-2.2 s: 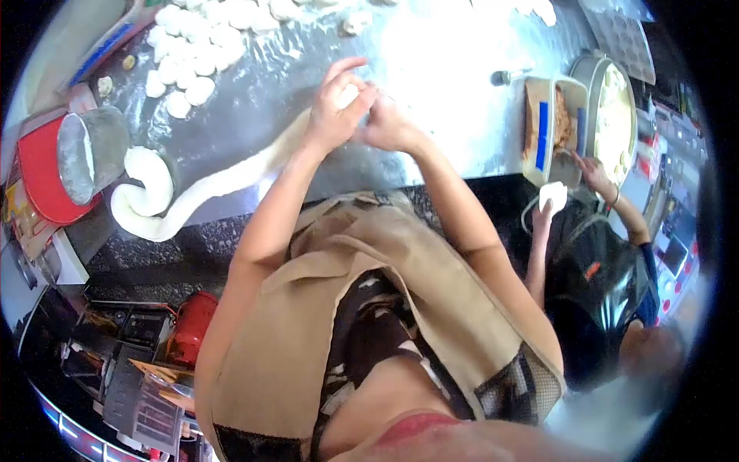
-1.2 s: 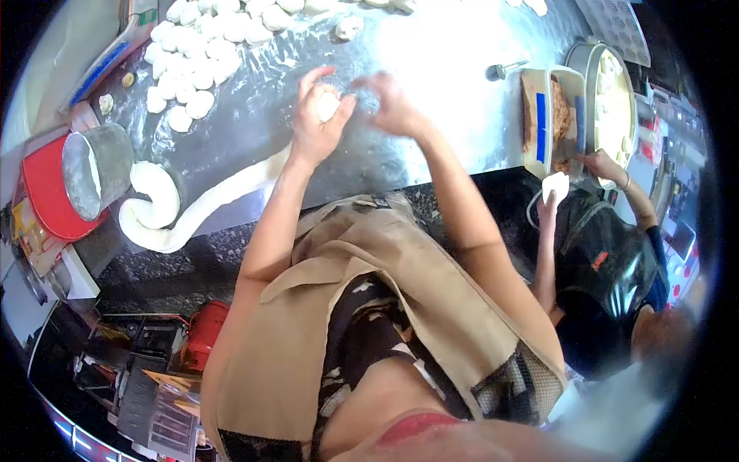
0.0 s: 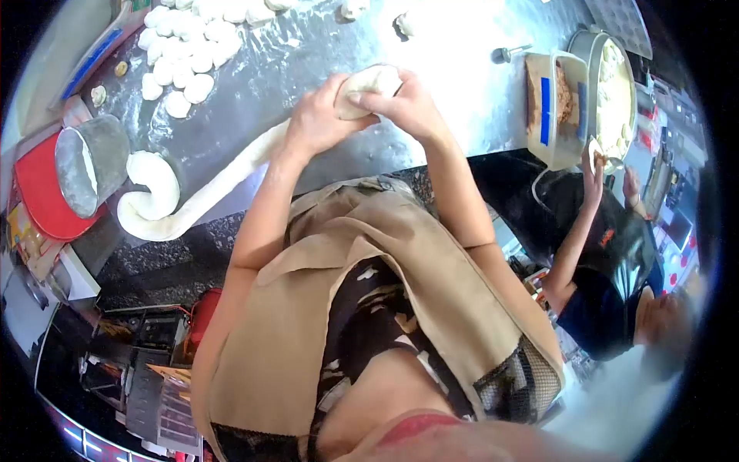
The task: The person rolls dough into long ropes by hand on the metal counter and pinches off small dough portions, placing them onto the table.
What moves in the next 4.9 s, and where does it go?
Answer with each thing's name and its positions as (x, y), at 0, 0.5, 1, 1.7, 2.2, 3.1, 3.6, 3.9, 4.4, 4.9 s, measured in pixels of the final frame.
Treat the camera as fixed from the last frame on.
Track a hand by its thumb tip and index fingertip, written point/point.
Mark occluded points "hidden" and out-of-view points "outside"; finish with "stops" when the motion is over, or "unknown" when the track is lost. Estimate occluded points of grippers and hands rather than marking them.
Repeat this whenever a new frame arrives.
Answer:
long dough rope: (229, 177) (234, 174) (205, 203) (181, 208) (183, 210) (185, 212) (211, 200) (229, 193) (275, 168) (262, 137)
left hand: (375, 113)/(357, 82) (385, 124)/(378, 113) (354, 137)/(344, 106) (304, 113)/(293, 110) (298, 128)/(289, 111) (315, 142)/(299, 110) (316, 159)/(307, 140) (301, 167)/(297, 148) (330, 172)/(324, 140) (196, 206)/(182, 188)
right hand: (356, 102)/(353, 81) (363, 52)/(373, 46) (328, 130)/(333, 104) (320, 67)/(328, 32) (262, 125)/(267, 102) (296, 132)/(300, 105) (408, 98)/(411, 102) (488, 98)/(489, 104) (515, 101)/(535, 107) (307, 119)/(313, 90)

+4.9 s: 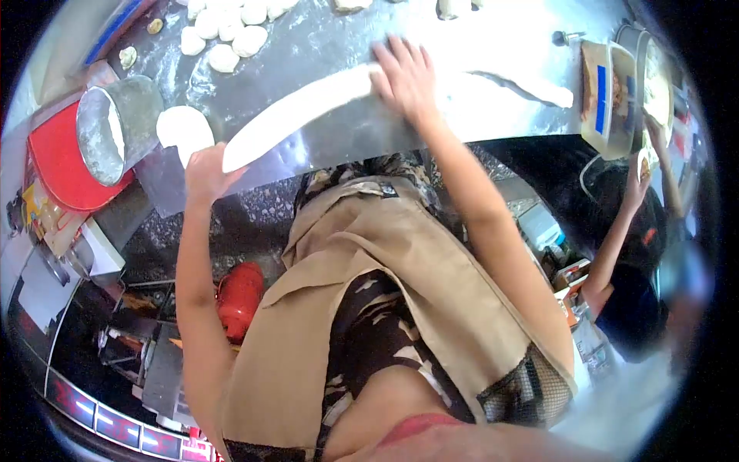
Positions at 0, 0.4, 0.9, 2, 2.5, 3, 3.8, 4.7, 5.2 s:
long dough rope: (323, 95) (291, 116) (281, 87) (377, 99) (388, 107) (354, 132) (386, 147) (351, 153) (340, 158)
left hand: (240, 170)/(225, 149) (250, 162)/(227, 133) (248, 113)/(231, 90) (345, 125)/(340, 84) (476, 121)/(467, 111) (308, 175)/(296, 169) (509, 92)/(498, 66) (495, 77)/(490, 63) (489, 89)/(477, 62)
right hand: (376, 78)/(383, 48) (332, 79)/(352, 47) (320, 51)/(346, 23) (462, 113)/(474, 101) (519, 84)/(504, 76) (506, 52)/(501, 51) (535, 51)/(538, 48) (489, 22)/(494, 19) (483, 73)/(483, 53)

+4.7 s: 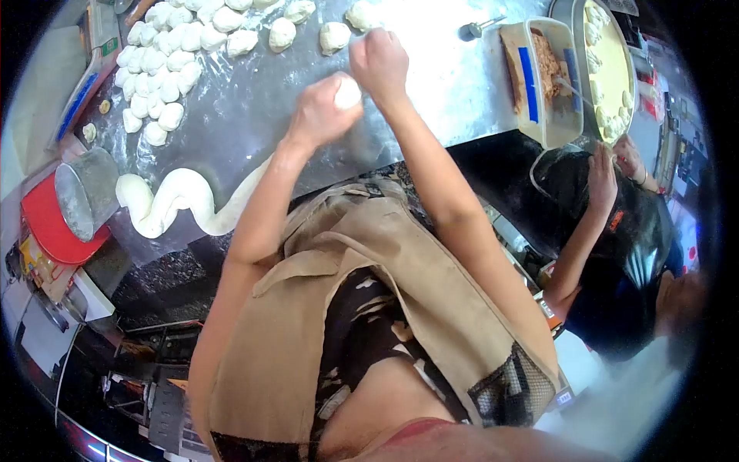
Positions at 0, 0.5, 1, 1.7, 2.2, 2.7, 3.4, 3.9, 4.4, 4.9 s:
long dough rope: (231, 211) (223, 217) (212, 227) (191, 206) (185, 210) (181, 218) (168, 239) (167, 232) (185, 204) (197, 195)
small dough portion: hidden hidden hidden (334, 103) (368, 77) stops
small dough portion: hidden hidden hidden hidden hidden hidden hidden (311, 103) (338, 63) (338, 63)
left hand: (362, 103)/(355, 91) (356, 118)/(343, 94) (339, 114)/(328, 112) (325, 135)/(320, 122) (313, 157)/(309, 133) (290, 150)/(278, 118) (269, 167)/(263, 149) (281, 211)/(273, 203) (270, 177)/(265, 163) (286, 176)/(277, 148)
right hand: (359, 45)/(367, 39) (333, 108)/(341, 85) (364, 71)/(378, 48) (309, 96)/(322, 95) (290, 143)/(295, 123) (268, 147)/(286, 120) (223, 167)/(238, 158) (278, 111)/(293, 107) (267, 157)/(264, 129) (289, 162)/(298, 154)

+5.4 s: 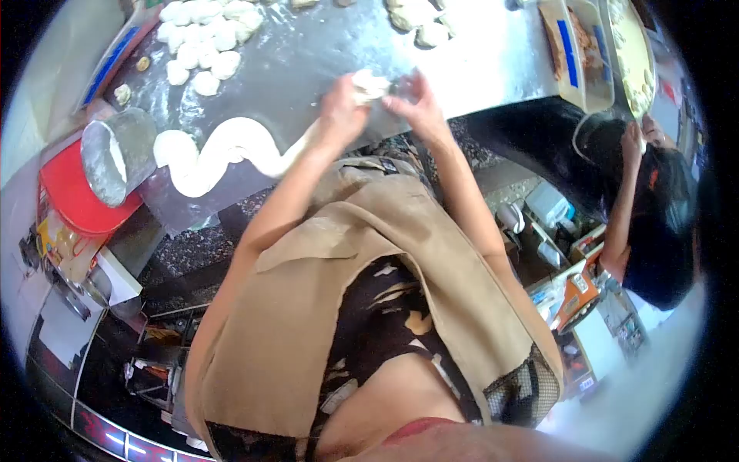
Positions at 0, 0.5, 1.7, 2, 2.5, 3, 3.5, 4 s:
long dough rope: (256, 144) (280, 124) (305, 68) (295, 110) (322, 100) (340, 80) (305, 93) (292, 130)
left hand: (376, 103)/(367, 76) (264, 147)/(254, 107) (246, 125)/(230, 101) (175, 176)/(168, 157) (302, 118)/(288, 88) (253, 97)/(244, 74) (226, 106)/(220, 92) (253, 133)/(244, 108)
right hand: (384, 98)/(400, 72) (422, 79)/(417, 75) (336, 51)/(345, 30) (333, 77)/(342, 56) (351, 89)/(367, 66) (387, 63)/(403, 42) (401, 57)/(418, 49) (317, 105)/(322, 76)

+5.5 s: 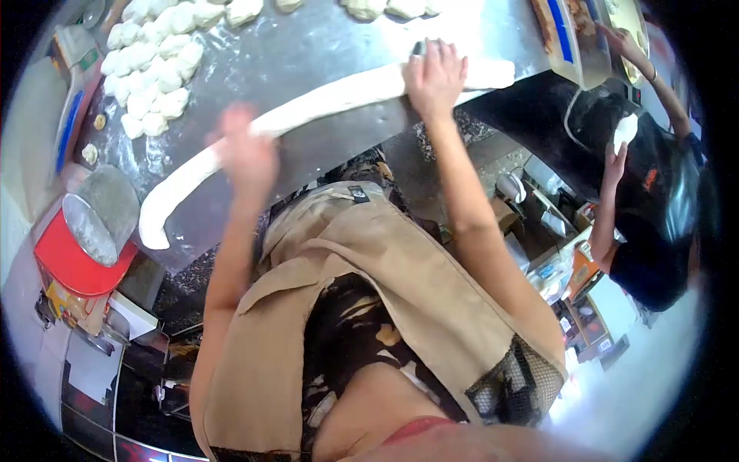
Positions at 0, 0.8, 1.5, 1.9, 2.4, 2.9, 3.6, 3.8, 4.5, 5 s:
long dough rope: (323, 100) (364, 31) (301, 86) (281, 170) (263, 171) (242, 175) (244, 195) (249, 193) (225, 210) (225, 208)
left hand: (265, 137)/(248, 114) (289, 42)/(267, 17) (289, 106)/(279, 74) (276, 206)/(273, 195) (222, 246)/(224, 243) (176, 261)/(168, 247) (321, 160)/(312, 142) (320, 151)/(308, 135) (346, 81)/(322, 67) (333, 76)/(323, 62)
right hand: (409, 69)/(428, 47) (484, 15)/outside (388, 82)/(387, 81) (316, 103)/(310, 107) (345, 88)/(342, 94) (388, 62)/(374, 61) (433, 48)/(431, 60) (454, 30)/(452, 41) (306, 69)/(300, 30) (302, 69)/(298, 58)

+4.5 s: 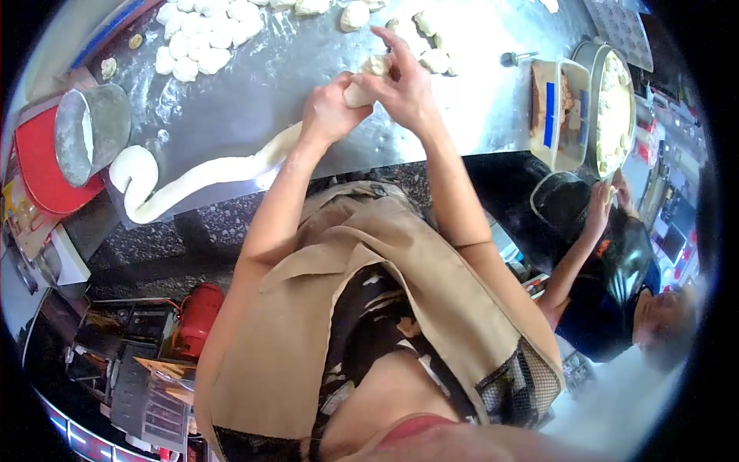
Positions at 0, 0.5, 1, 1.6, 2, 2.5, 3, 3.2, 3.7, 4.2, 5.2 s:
long dough rope: (231, 169) (234, 166) (205, 170) (199, 173) (186, 176) (193, 178) (169, 189) (178, 186) (185, 186) (161, 201) (168, 195)
small dough portion: hidden (370, 83) (359, 43) (359, 43) hidden hidden hidden hidden hidden hidden hidden
small dough portion: hidden hidden hidden (333, 83) (325, 30) (275, 23) (275, 23) (275, 23) (275, 23) hidden hidden
small dough portion: hidden hidden hidden hidden hidden (324, 89) (327, 29) stops
small dough portion: hidden hidden hidden hidden hidden hidden hidden hidden (284, 105) (266, 53) (266, 53)
left hand: (374, 104)/(359, 86) (367, 96)/(364, 82) (330, 85)/(322, 80) (338, 100)/(333, 84) (302, 97)/(290, 95) (330, 111)/(323, 92) (272, 107)/(262, 106) (308, 116)/(298, 100) (301, 118)/(296, 108) (272, 137)/(257, 122) (274, 126)/(265, 110)
right hand: (358, 81)/(366, 50) (354, 79)/(356, 70) (358, 80)/(368, 45) (308, 85)/(319, 76) (313, 76)/(322, 37) (297, 99)/(313, 80) (285, 76)/(285, 47) (280, 121)/(283, 98) (262, 105)/(276, 96) (257, 137)/(257, 108) (264, 133)/(265, 98)

